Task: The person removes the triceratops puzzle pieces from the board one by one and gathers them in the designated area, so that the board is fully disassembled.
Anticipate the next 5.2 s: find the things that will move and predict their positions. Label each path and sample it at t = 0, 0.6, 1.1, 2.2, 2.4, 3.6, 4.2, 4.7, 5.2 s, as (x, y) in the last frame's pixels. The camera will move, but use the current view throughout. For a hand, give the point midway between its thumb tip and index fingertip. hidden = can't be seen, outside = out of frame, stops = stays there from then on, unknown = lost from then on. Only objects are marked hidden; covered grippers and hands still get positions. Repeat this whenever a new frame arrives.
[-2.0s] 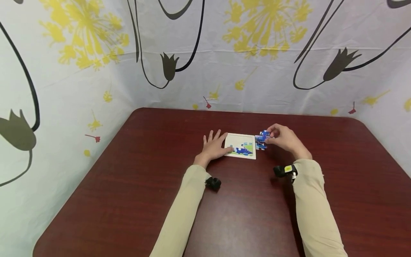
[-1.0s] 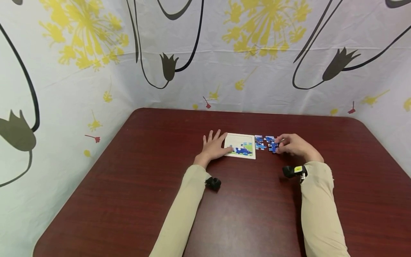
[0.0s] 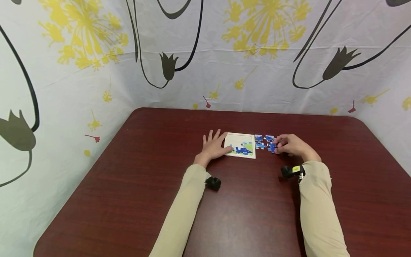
light green puzzle piece: (248, 145) (248, 145) (248, 145) (247, 144) (248, 144) (272, 138) (284, 147) stops
right hand: (278, 147) (279, 147) (270, 143) (254, 146) (254, 145) (279, 140) (292, 147) stops

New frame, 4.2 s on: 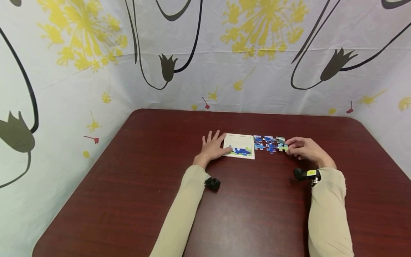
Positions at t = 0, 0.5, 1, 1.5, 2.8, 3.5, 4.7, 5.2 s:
right hand: (291, 147) (290, 149) (290, 149) (289, 149) (267, 144) (235, 152) stops

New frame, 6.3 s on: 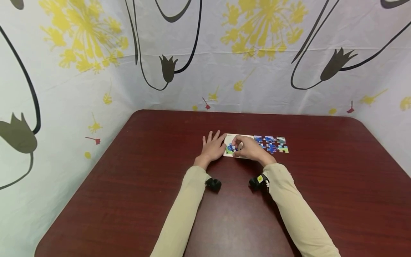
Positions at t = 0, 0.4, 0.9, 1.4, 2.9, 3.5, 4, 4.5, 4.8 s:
green and light blue corner puzzle piece: (231, 149) (230, 149) (232, 147) (258, 148) (259, 156) (259, 156) hidden hidden hidden
right hand: (237, 151) (237, 151) (239, 148) (265, 151) (266, 157) (267, 156) (257, 153) (246, 153) (246, 153)

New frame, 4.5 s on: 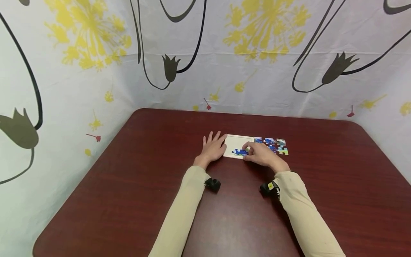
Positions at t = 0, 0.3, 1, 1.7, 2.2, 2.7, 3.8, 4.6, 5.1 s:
blue puzzle piece with green edge: (239, 152) (239, 152) (240, 152) (239, 153) (239, 152) (239, 152) (238, 151) (239, 151) (246, 147)
right hand: (246, 154) (246, 154) (247, 154) (246, 154) (245, 154) (246, 153) (246, 151) (247, 151) (256, 149)

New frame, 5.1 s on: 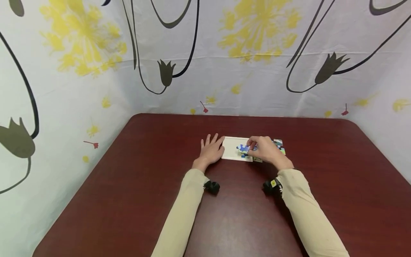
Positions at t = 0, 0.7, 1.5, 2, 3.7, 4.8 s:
blue puzzle piece with green edge: (243, 148) (271, 155) (271, 157) stops
right hand: (253, 150) (280, 156) (278, 158) (278, 159) (272, 151) (250, 155)

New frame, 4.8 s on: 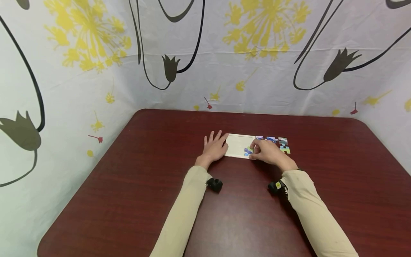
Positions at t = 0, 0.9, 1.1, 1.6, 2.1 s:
blue and green corner puzzle piece: (249, 152) (249, 151) (258, 148) (289, 155) (288, 159)
right hand: (254, 153) (257, 152) (265, 150) (296, 157) (294, 159)

